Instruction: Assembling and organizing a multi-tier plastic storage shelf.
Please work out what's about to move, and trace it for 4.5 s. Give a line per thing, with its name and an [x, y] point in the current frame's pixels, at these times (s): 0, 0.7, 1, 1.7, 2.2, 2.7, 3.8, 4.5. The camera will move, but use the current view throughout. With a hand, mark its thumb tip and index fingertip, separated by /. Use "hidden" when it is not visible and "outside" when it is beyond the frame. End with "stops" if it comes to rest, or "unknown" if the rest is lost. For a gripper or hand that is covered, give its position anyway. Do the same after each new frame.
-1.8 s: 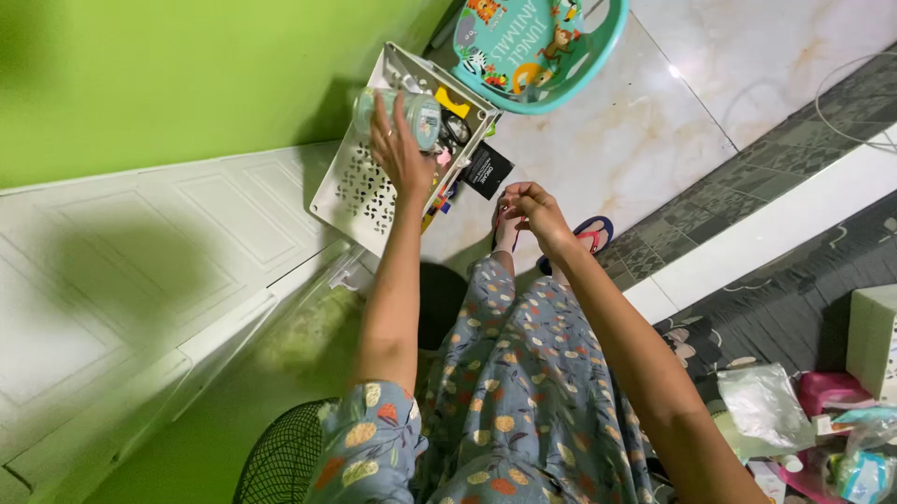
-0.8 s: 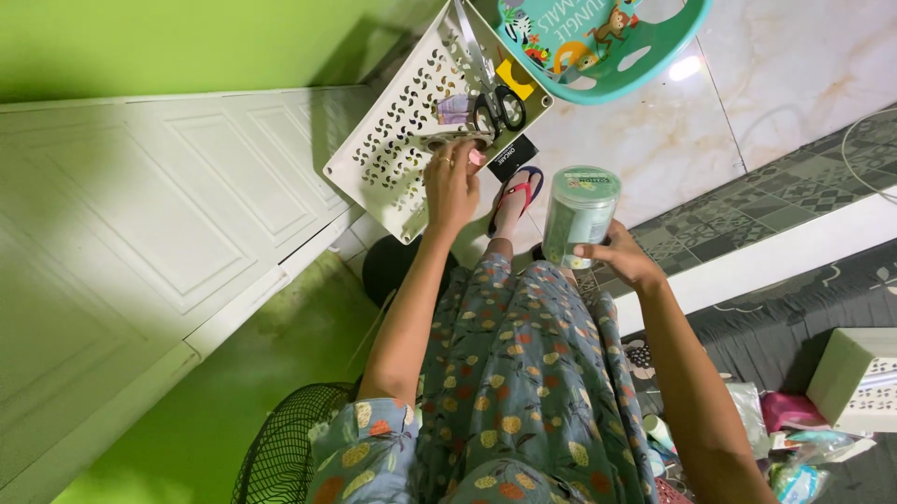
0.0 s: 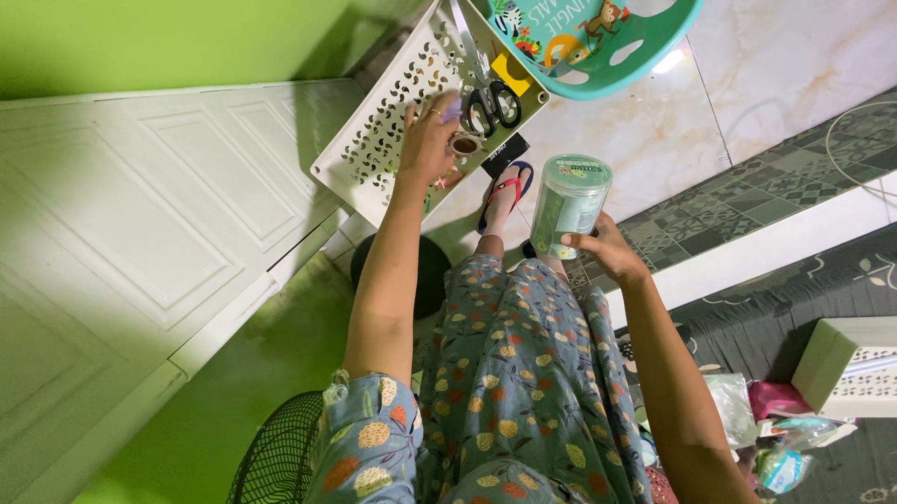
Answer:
clear green cotton bud jar: [569, 206] [563, 197] [545, 194] [578, 198] [579, 205] [578, 211] [563, 225] [571, 226]
small scissors with beige ring handles: [462, 144] [459, 130] [431, 132] [446, 188] [432, 146] [488, 70] [474, 156] [455, 141]
large black-handled scissors: [485, 87] [485, 87] [485, 87] [485, 87] [485, 87] [485, 87] [448, 106] [487, 104]
small yellow plastic piece: [510, 74] [510, 74] [510, 74] [510, 74] [510, 74] [510, 74] [510, 74] [557, 82]
left hand: [446, 143]/[454, 125] [463, 135]/[447, 103] [440, 141]/[439, 134] [447, 191]/[436, 177] [458, 143]/[449, 138] [514, 78]/[505, 72] [453, 155]/[455, 144] [441, 142]/[443, 128]
right hand: [564, 239]/[566, 209] [557, 230]/[558, 205] [548, 228]/[541, 199] [587, 228]/[571, 192] [590, 230]/[573, 200] [588, 236]/[573, 207] [572, 247]/[556, 224] [581, 250]/[571, 223]

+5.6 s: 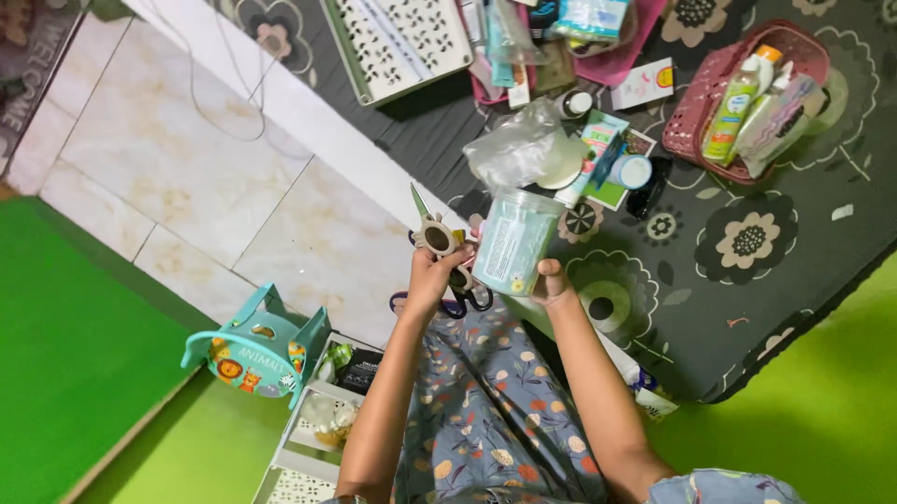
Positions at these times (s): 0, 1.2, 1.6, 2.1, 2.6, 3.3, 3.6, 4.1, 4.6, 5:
clear green cotton bud jar: [516, 242] [602, 110] stops
small scissors with beige ring handles: [437, 239] [574, 185] [640, 213] [628, 227] [599, 228] hidden hidden hidden hidden hidden
large black-handled scissors: [451, 297] [614, 183] [642, 221] [634, 215] [604, 195] [571, 245] stops
small yellow plastic piece: [460, 235] hidden [645, 155] [650, 170] [616, 217] [531, 262] hidden hidden hidden hidden
white perforated shelf tray: [301, 487] [301, 487] [301, 487] [301, 487] [301, 487] [301, 487] [301, 487] outside [365, 499] [370, 482]
white tiered shelf frame with poles: [325, 417] [325, 417] [325, 417] [325, 417] [325, 417] [325, 417] [325, 417] [344, 456] [335, 436] [335, 407]
left hand: [466, 251]/[469, 244] [603, 175]/[606, 173] [670, 214]/[634, 188] [645, 228]/[630, 197] [567, 223]/[564, 210] [373, 291]/[370, 287] [319, 445]/[318, 446] outside outside outside
right hand: [541, 266]/[504, 239] [617, 176]/[599, 167] [649, 204]/[624, 195] [642, 218]/[642, 207] [624, 238]/[641, 232] [395, 274]/[390, 269] [338, 347]/[336, 345] [292, 475]/[280, 459] [337, 443]/[324, 435] [366, 426]/[342, 415]

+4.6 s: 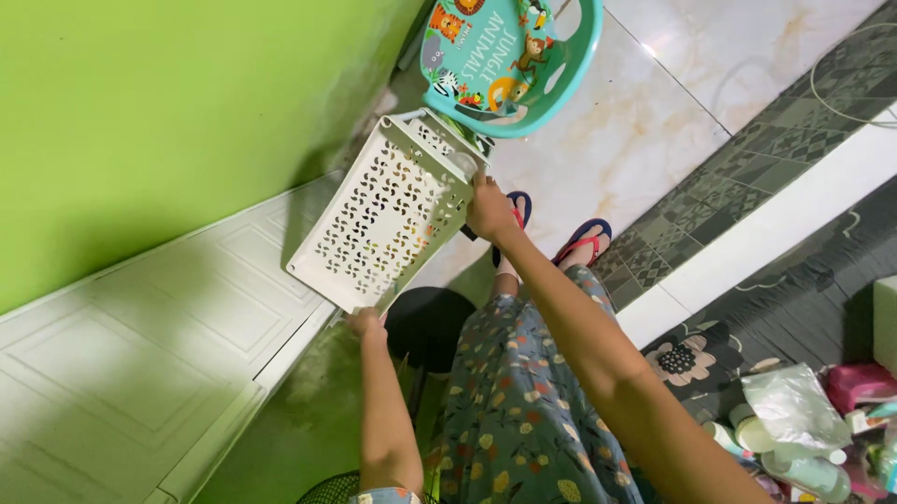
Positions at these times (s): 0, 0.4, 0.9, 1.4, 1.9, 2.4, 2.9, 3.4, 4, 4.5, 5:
white perforated shelf tray: [381, 217] [414, 232] [479, 188] [588, 151] [663, 116] [666, 115] [708, 138] [725, 151] [748, 164] [741, 164] [736, 187]
white tiered shelf frame with poles: [437, 161] [490, 174] [498, 170] [580, 145] [636, 117] [638, 113] [660, 118] [651, 103] [687, 103] [689, 105] [681, 116]
left hand: [370, 300]/[347, 296] [372, 301]/[354, 288] [411, 250]/[393, 228] [499, 226]/[471, 200] [516, 176]/[524, 176] [568, 173]/[581, 185] [616, 189]/[627, 186] [604, 211]/[622, 205] [576, 170]/[588, 176] [594, 133]/[608, 135] [567, 145]/[585, 143]
right hand: [474, 203]/[476, 180] [517, 255]/[523, 220] [591, 233]/[600, 205] [708, 198]/[716, 182] [690, 195]/[730, 197] [568, 197]/[560, 193] [604, 219]/[594, 212] [624, 249]/[614, 243] [595, 163]/[626, 143] [566, 166]/[597, 151] [580, 172]/[598, 163]

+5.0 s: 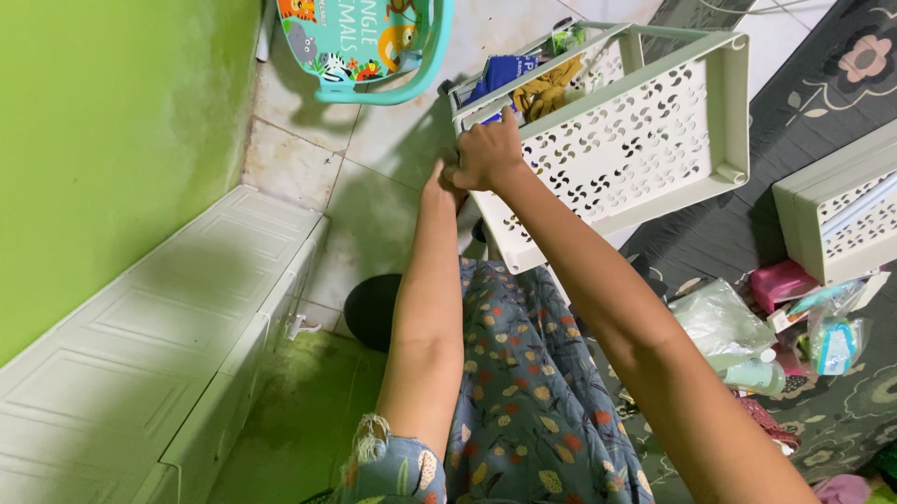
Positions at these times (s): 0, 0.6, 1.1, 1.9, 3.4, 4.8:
white perforated shelf tray: [610, 151] [605, 162] [581, 159] [574, 152] [495, 149] [629, 165]
white tiered shelf frame with poles: [549, 87] [547, 96] [526, 95] [532, 88] [509, 79] [517, 107]
left hand: [450, 139]/[467, 133] [454, 143]/[470, 147] [427, 145]/[458, 149] [460, 214]/[481, 209] [631, 209]/[619, 202] [745, 234]/[713, 213]
right hand: [450, 176]/[469, 160] [451, 186]/[472, 164] [432, 176]/[449, 136] [516, 239]/[507, 237] [570, 173]/[561, 166] [668, 188]/[666, 168]

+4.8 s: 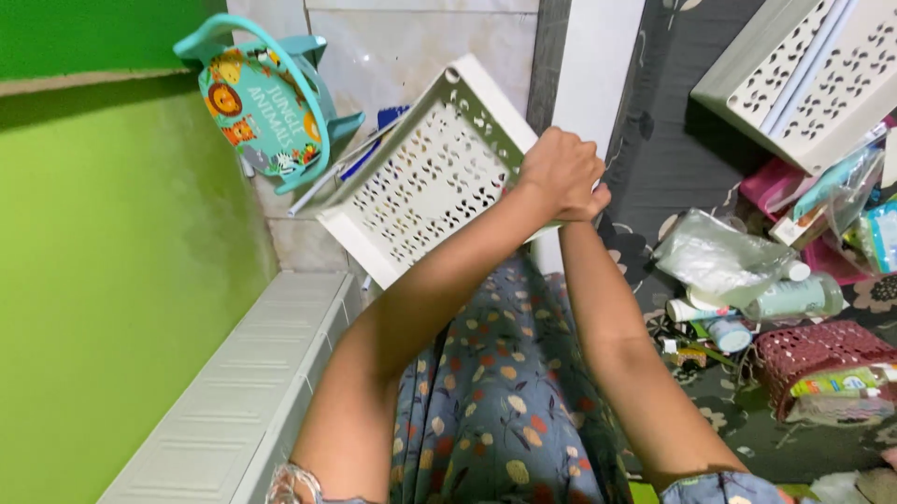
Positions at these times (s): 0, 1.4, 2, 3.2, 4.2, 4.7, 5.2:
white perforated shelf tray: [435, 179] [725, 167] [809, 80] [800, 133] stops
white tiered shelf frame with poles: [367, 157] [486, 175] [486, 175] [390, 165] [416, 170] stops
blue and yellow tissue packs: hidden [370, 193] [370, 193] [370, 193] [377, 223] [377, 234] [491, 293]
left hand: [599, 196]/[571, 184] [647, 209]/[639, 193] [723, 167]/[722, 119] [354, 266]/[351, 259] [357, 234]/[360, 225] [357, 258]/[343, 225] [470, 329]/[459, 261]
right hand: [562, 165]/[559, 146] [792, 249]/[822, 228] [847, 152]/[833, 142] [499, 178]/[493, 173] [368, 233]/[390, 207] [376, 247]/[392, 215] [501, 350]/[536, 272]

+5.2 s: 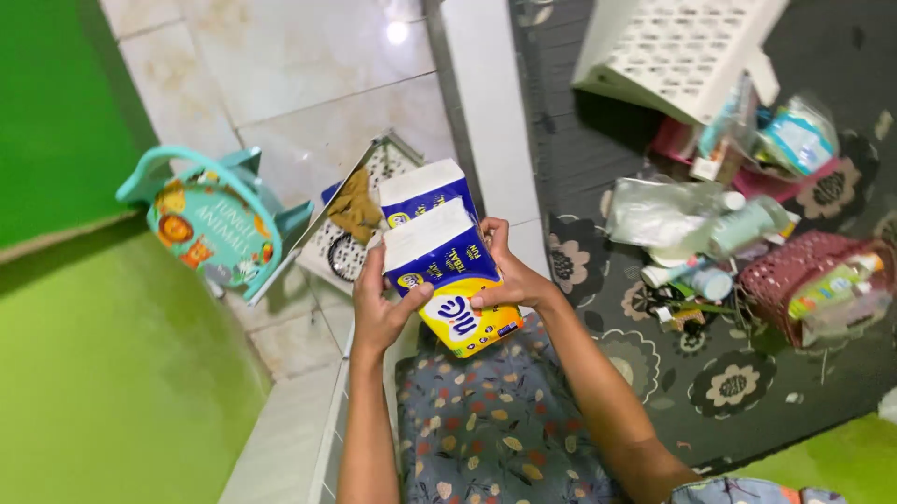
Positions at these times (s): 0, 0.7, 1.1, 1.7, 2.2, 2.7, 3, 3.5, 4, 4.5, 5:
blue and yellow tissue packs: [446, 262] [795, 313] [759, 347] [694, 368] stops
mustard yellow cloth bow: [355, 206] [355, 206] [355, 206] [355, 206] [355, 206] [356, 224] [331, 246] [417, 278] [412, 277] [441, 304] [444, 305]
white bundle in clear plastic: [382, 212] [382, 212] [382, 212] [382, 212] [382, 212] [388, 233] [403, 263] [399, 241] [406, 236] [436, 272] [440, 274]
black toothed headband: [345, 258] [345, 258] [345, 258] [345, 258] [345, 258] [345, 258] [345, 258] [345, 258] [339, 302] [340, 276] [341, 248]
pale toothed hair clip: hidden hidden hidden hidden hidden hidden [365, 266] [375, 263] [377, 267] [356, 240] [366, 205]
left hand: [430, 287]/[398, 240] [766, 338]/[759, 295] [681, 280]/[666, 258] [569, 254]/[564, 240] [364, 261]/[354, 256] [363, 245]/[347, 244] [328, 263]/[327, 260] [375, 269]/[363, 264] [368, 279]/[354, 267] [363, 251]/[358, 239] [390, 232]/[370, 212]
right hand: [472, 301]/[475, 227] [829, 346]/[812, 312] [794, 367]/[771, 338] [676, 290]/[694, 281] [407, 253]/[406, 238] [381, 256]/[393, 243] [405, 273]/[403, 267] [401, 260]/[399, 243] [408, 257]/[404, 234] [442, 289]/[430, 260] [447, 289]/[436, 264]

